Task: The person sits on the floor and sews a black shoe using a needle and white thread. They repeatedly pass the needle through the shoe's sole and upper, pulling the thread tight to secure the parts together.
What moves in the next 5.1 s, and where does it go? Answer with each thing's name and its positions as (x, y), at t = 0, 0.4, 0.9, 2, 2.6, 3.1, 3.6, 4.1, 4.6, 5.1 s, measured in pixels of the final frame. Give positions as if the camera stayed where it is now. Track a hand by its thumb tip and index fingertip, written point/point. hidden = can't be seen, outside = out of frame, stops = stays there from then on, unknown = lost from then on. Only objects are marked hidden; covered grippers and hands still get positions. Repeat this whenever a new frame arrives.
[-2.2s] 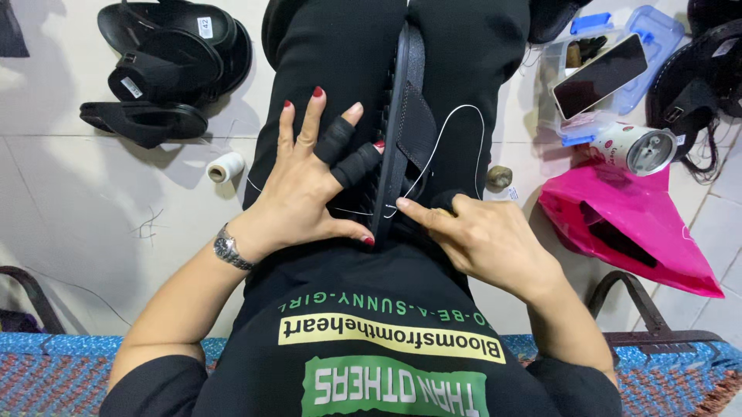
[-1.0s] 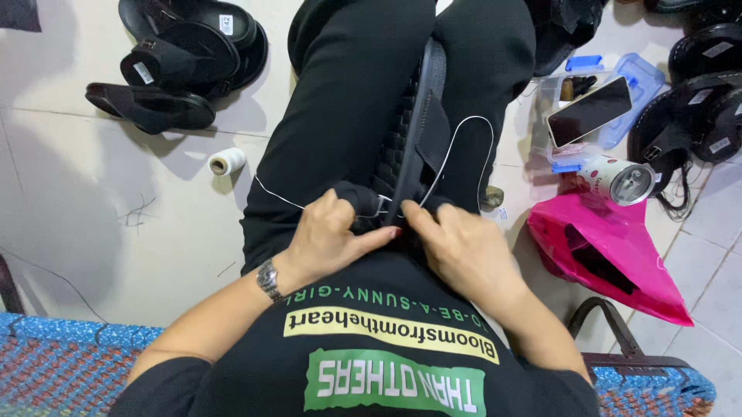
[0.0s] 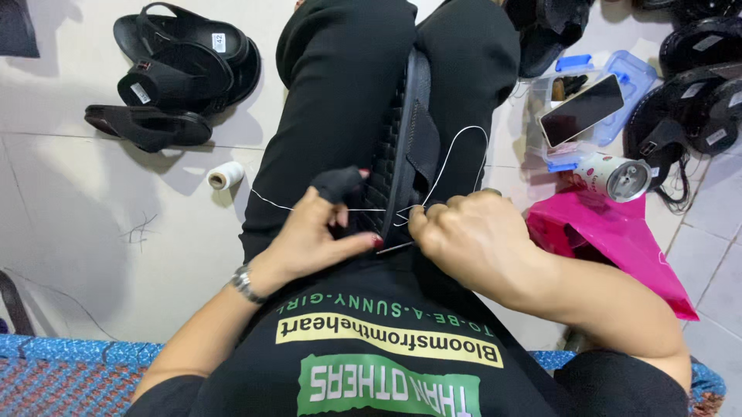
wooden-handled sewing awl: (406, 244) (668, 220) (485, 213) (436, 211) (401, 206) (399, 205) (462, 237) (436, 229) (677, 230) (470, 221)
white thread: (427, 199) (415, 209) (408, 215) (428, 186) (428, 186) (426, 190) (400, 212) (408, 212) (416, 205) (411, 212)
left hand: (378, 247)/(368, 173) (217, 160)/(201, 147) (351, 242)/(370, 220) (375, 248)/(390, 149) (371, 240)/(368, 180) (377, 231)/(371, 210) (363, 246)/(333, 172) (391, 252)/(380, 171) (258, 168)/(253, 153) (351, 261)/(370, 241)
right hand: (433, 230)/(426, 224) (645, 201)/(662, 190) (446, 229)/(441, 233) (429, 234)/(405, 205) (407, 229)/(404, 201) (415, 225)/(407, 209) (421, 248)/(447, 220) (436, 235)/(437, 228) (664, 204)/(672, 193) (437, 223)/(434, 220)

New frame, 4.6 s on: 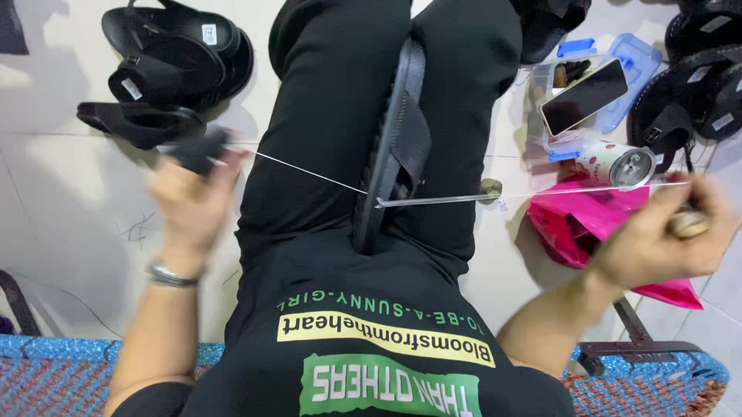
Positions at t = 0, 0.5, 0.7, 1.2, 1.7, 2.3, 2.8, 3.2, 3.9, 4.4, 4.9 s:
wooden-handled sewing awl: (686, 224) (471, 217) (479, 185) (542, 173) (441, 200) (406, 194) (401, 199) (464, 231) (417, 218) (575, 217) (477, 193)
white thread: (415, 202) (410, 208) (408, 203) (421, 196) (397, 199) (397, 199) (394, 205) (404, 203) (399, 200) (423, 190) (417, 214)
left hand: (251, 167)/(245, 151) (349, 261)/(369, 239) (357, 221)/(347, 186) (217, 197)/(204, 211) (373, 246)/(392, 138) (371, 232)/(367, 164) (378, 228)/(373, 201) (374, 233)/(356, 170) (371, 223)/(360, 174) (248, 154)/(246, 120) (360, 210)/(342, 200)
right hand: (673, 196)/(681, 185) (438, 219)/(434, 216) (463, 183)/(458, 190) (499, 187)/(508, 150) (435, 221)/(409, 192) (412, 213)/(425, 204) (415, 217)/(408, 201) (473, 256)/(456, 219) (436, 218)/(432, 217) (554, 201)/(563, 166) (468, 199)/(457, 207)

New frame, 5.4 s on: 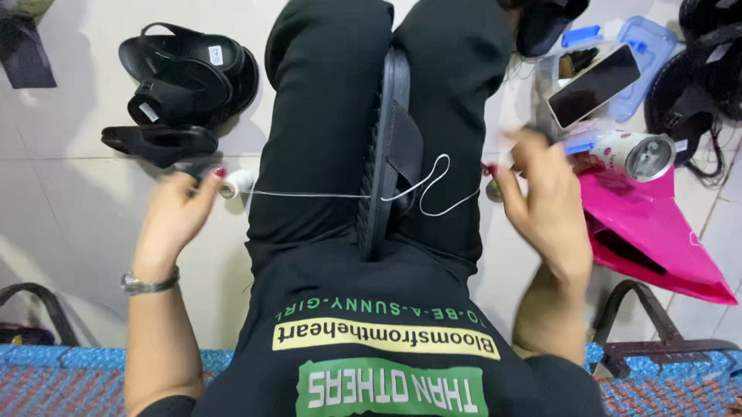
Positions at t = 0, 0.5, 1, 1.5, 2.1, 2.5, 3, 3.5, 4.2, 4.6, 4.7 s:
wooden-handled sewing awl: (527, 174) (425, 196) (394, 187) (395, 196) (388, 196) (454, 230) (459, 213) (413, 223) (471, 210) (449, 172) (461, 175)
white thread: (412, 189) (397, 161) (397, 161) (414, 182) (410, 183) (390, 196) (401, 202) (386, 197) (401, 209) (391, 195) (397, 197)
left hand: (217, 193)/(208, 210) (370, 241)/(375, 129) (371, 229)/(363, 148) (367, 222)/(369, 199) (367, 230)/(360, 205) (366, 228)/(338, 176) (387, 246)/(358, 165) (334, 206)/(326, 187) (341, 250)/(362, 226) (337, 263)/(308, 276) (324, 262)/(306, 276)
right hand: (477, 183)/(487, 145) (426, 218)/(398, 189) (403, 205)/(409, 194) (411, 208)/(408, 203) (404, 210)/(397, 198) (462, 265)/(454, 219) (439, 231)/(429, 215) (430, 201)/(422, 192) (435, 225)/(435, 227) (419, 170)/(427, 177) (427, 172)/(433, 177)

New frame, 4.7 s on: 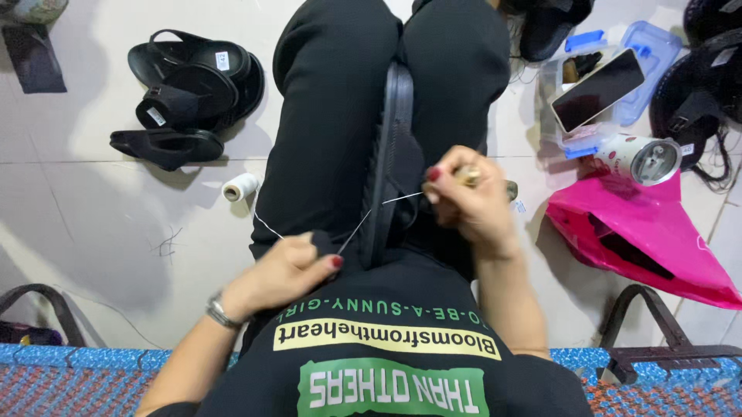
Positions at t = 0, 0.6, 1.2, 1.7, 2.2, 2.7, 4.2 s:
black sandal: (392, 162) (392, 150) (389, 150) (389, 156) (391, 148) (386, 148) (388, 166)
wooden-handled sewing awl: (466, 176) (436, 195) (413, 194) (395, 191) (469, 227) (452, 222) (521, 215)
white thread: (401, 198) (422, 178) (422, 178) (423, 178) (411, 194) (397, 194) (415, 186)
left hand: (328, 263)/(309, 277) (369, 243)/(372, 130) (374, 239)/(379, 131) (343, 221)/(353, 202) (383, 237)/(351, 168) (386, 233)/(350, 215) (306, 197)/(288, 190)
right hand: (432, 172)/(438, 178) (432, 216)/(404, 188) (418, 211)/(393, 183) (411, 212)/(404, 194) (477, 257)/(454, 211) (415, 241)/(421, 214) (510, 187)/(503, 184)

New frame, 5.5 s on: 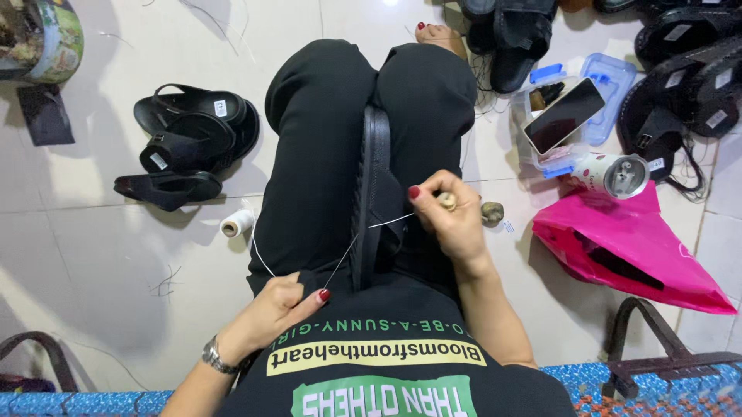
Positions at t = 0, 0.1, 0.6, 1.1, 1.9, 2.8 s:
black sandal: (374, 195) (374, 195) (376, 181) (375, 178) (373, 180) (360, 180)
wooden-handled sewing awl: (445, 202) (475, 188) (421, 214) (412, 212) (382, 207) (491, 227)
white thread: (392, 220) (398, 213) (415, 196) (415, 196) (410, 193) (383, 217)
left hand: (321, 301)/(290, 319) (295, 283)/(266, 298) (351, 255)/(346, 153) (364, 258)/(366, 157) (353, 225)/(353, 208) (357, 244)/(314, 186)
right hand: (414, 196)/(420, 203) (440, 187)/(449, 181) (417, 235)/(389, 209) (414, 235)/(384, 207) (398, 223)/(392, 212) (455, 241)/(448, 222)

